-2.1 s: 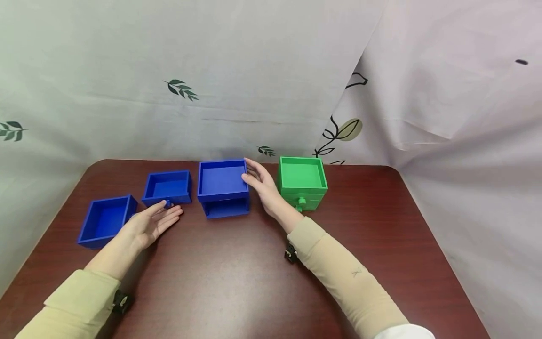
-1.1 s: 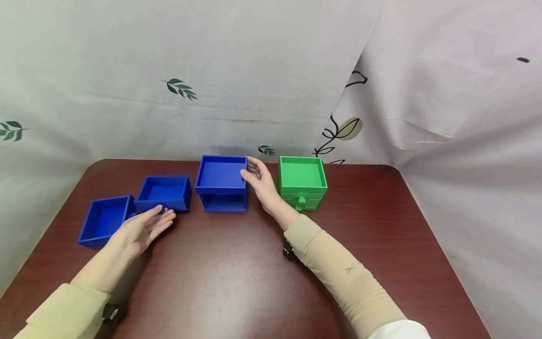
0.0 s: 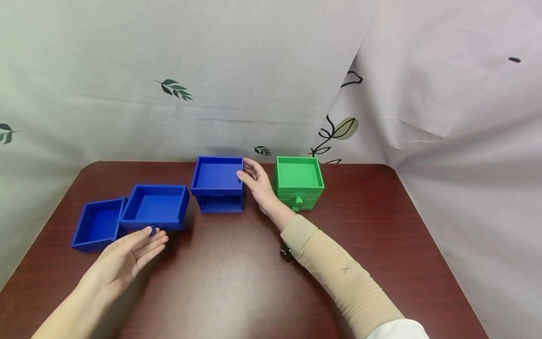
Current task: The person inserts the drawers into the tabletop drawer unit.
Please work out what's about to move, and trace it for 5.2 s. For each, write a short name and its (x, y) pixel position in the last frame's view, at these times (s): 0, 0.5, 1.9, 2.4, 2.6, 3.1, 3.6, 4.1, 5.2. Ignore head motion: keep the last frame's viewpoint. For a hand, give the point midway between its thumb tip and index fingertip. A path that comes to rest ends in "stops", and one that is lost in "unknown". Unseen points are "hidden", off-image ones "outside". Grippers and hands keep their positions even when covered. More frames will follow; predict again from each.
blue plastic drawer with knob: (155, 207) (173, 216) (212, 217) (216, 214) (217, 212) (216, 211) (216, 209) (218, 206) (218, 198)
left hand: (143, 233) (161, 244) (202, 240) (208, 236) (209, 234) (207, 234) (210, 230) (214, 223) (213, 203)

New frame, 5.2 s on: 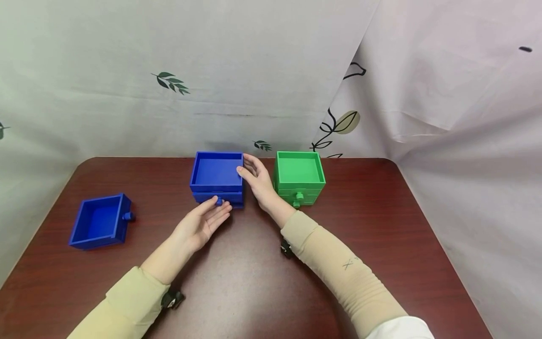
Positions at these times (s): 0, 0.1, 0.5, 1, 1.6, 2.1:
left hand: (212, 200) (212, 198) (212, 198) (211, 198) (203, 205) (188, 206)

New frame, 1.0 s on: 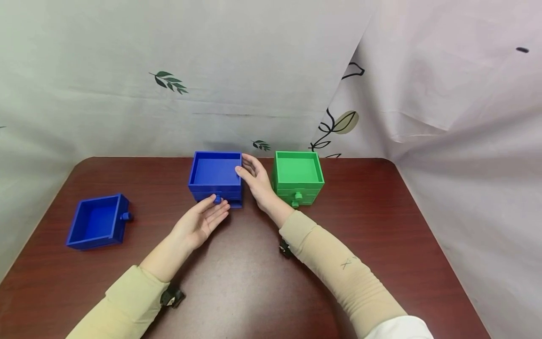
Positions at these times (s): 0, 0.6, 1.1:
left hand: (209, 198) (201, 205) (186, 206)

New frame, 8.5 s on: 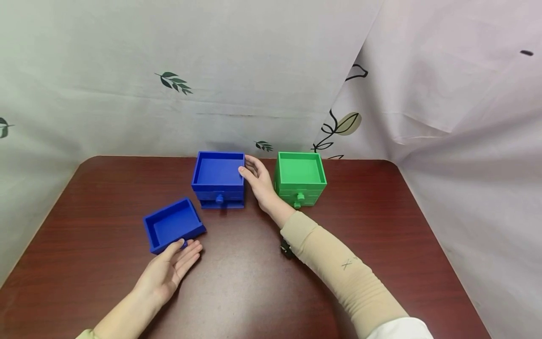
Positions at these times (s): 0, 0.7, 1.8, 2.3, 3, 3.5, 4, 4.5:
blue plastic drawer with knob: (174, 226) (193, 228) (214, 223) (217, 220) (219, 220) (219, 217) (219, 214) (222, 213)
left hand: (181, 243) (194, 251) (213, 246) (218, 242) (218, 241) (218, 237) (219, 231) (221, 230)

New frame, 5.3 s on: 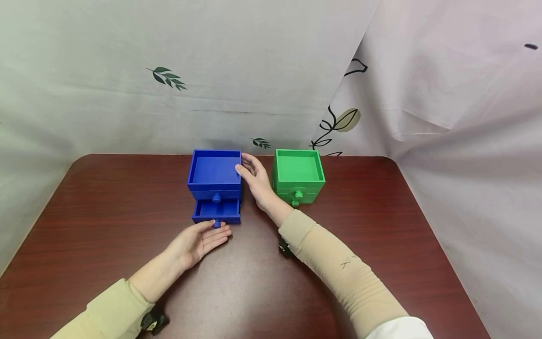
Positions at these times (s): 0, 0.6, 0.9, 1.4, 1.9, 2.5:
left hand: (214, 225) (214, 218) (215, 215) (215, 209) (215, 206) (211, 208)

